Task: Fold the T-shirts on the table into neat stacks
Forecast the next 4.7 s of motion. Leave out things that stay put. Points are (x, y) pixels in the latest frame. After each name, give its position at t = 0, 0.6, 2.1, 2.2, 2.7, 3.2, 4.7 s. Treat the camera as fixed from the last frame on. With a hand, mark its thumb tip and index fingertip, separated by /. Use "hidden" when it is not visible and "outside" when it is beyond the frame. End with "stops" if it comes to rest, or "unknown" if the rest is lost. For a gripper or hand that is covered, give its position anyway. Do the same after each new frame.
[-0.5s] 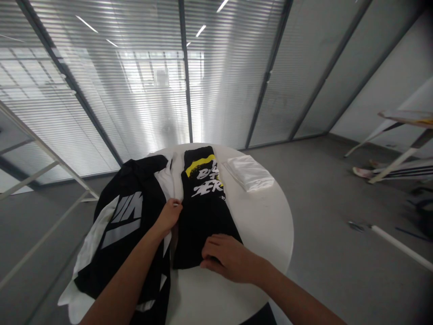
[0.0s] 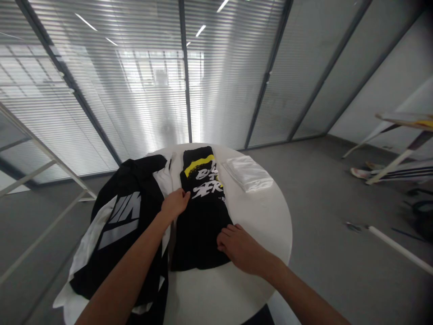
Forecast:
black T-shirt with yellow and white print: (204, 203) (205, 204) (204, 208) (205, 209) (206, 214) (206, 222) (209, 238)
left hand: (189, 192)/(185, 197) (192, 194)/(189, 198) (186, 193)/(186, 183) (185, 192)/(185, 183) (190, 193)/(191, 184) (188, 192)/(185, 197) (184, 189)/(179, 187)
right hand: (221, 247)/(221, 250) (226, 256)/(226, 260) (227, 222)/(232, 226) (230, 224)/(235, 231) (227, 207)/(227, 205) (225, 208)/(224, 208) (214, 189)/(213, 185)

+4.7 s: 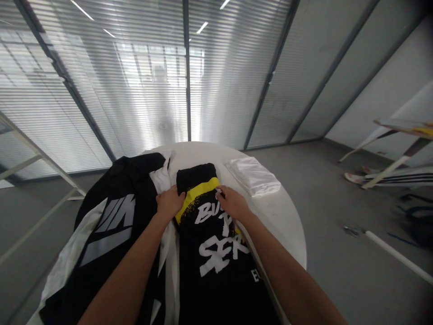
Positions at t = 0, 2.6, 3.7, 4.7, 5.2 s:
black T-shirt with yellow and white print: (212, 248) (210, 245) (207, 233) (205, 238) (204, 238)
left hand: (184, 192)/(179, 189) (180, 186)/(177, 174) (177, 172)/(173, 169) (172, 183)/(171, 185) (179, 183)/(179, 179)

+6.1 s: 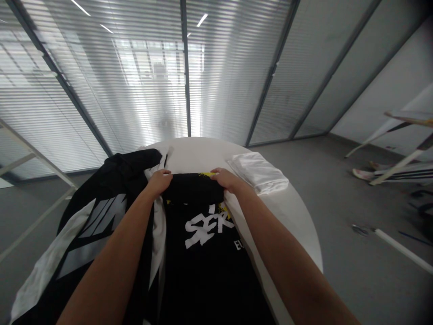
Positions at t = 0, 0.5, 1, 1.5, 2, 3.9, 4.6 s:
black T-shirt with yellow and white print: (204, 243) (204, 242) (204, 242) (203, 238) (203, 227) stops
right hand: (209, 178)/(209, 173) (216, 172)/(215, 169) (209, 171)/(211, 174) (215, 165)/(214, 155) (217, 158)/(216, 151) (204, 169)/(204, 161) (205, 177)/(208, 173)

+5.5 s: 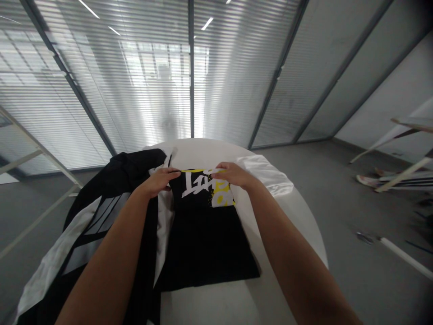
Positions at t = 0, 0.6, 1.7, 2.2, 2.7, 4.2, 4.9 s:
black T-shirt with yellow and white print: (206, 226) (206, 226) (205, 200) (203, 204) (206, 203) (207, 198) (207, 203)
left hand: (182, 173)/(183, 173) (183, 173)/(183, 171) (182, 184)/(185, 182) (197, 175)/(199, 180) (207, 187)/(201, 183) (203, 185)/(200, 179) (166, 178)/(158, 171)
right hand: (212, 176)/(215, 174) (214, 175)/(215, 175) (230, 190)/(224, 185) (212, 186)/(211, 179) (214, 196)/(209, 184) (211, 185)/(213, 182) (217, 190)/(215, 188)

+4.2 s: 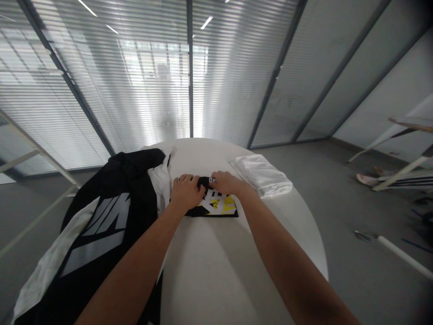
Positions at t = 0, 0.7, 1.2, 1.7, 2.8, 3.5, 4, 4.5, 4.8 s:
black T-shirt with yellow and white print: (206, 198) (206, 203) (233, 153) (262, 173) stops
black Nike T-shirt: (114, 228) (114, 228) (114, 228) (114, 228) (114, 228) (114, 228) (114, 227) (124, 225) (126, 225)
left hand: (202, 185)/(199, 179) (164, 178)/(156, 172) (165, 179)/(157, 174) (165, 179)/(158, 174) (163, 179)/(156, 173) (170, 167)/(170, 162) (173, 174)/(175, 169) (203, 178)/(208, 173) (207, 190)/(209, 183)
right hand: (210, 185)/(212, 182) (216, 190)/(214, 189) (252, 149)/(249, 147) (279, 167)/(285, 163) (203, 197)/(200, 186) (207, 203)/(207, 190) (208, 203)/(208, 191) (207, 203)/(209, 191) (210, 200)/(211, 185)

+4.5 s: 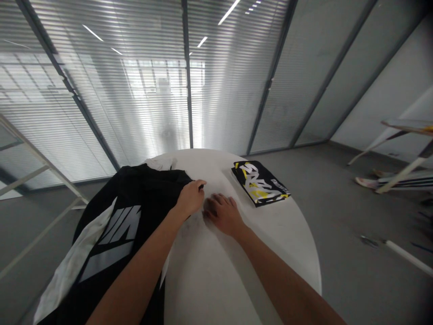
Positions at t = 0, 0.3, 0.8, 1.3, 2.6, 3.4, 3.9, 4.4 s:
black Nike T-shirt: (131, 235) (132, 235) (135, 233) (179, 228) (180, 226) (192, 237) (198, 265) (195, 260)
left hand: (202, 189)/(207, 183) (206, 200)/(208, 193) (140, 191)/(132, 187) (147, 197)/(145, 189) (127, 258)/(122, 239) (129, 310)/(133, 306) (130, 316)/(144, 296) (168, 276)/(175, 251)
right hand: (207, 211)/(208, 200) (209, 209)/(210, 194) (205, 215)/(198, 204) (229, 193)/(234, 179) (224, 214)/(232, 193) (281, 257)/(267, 253) (257, 241)/(246, 233) (226, 252)/(218, 230)

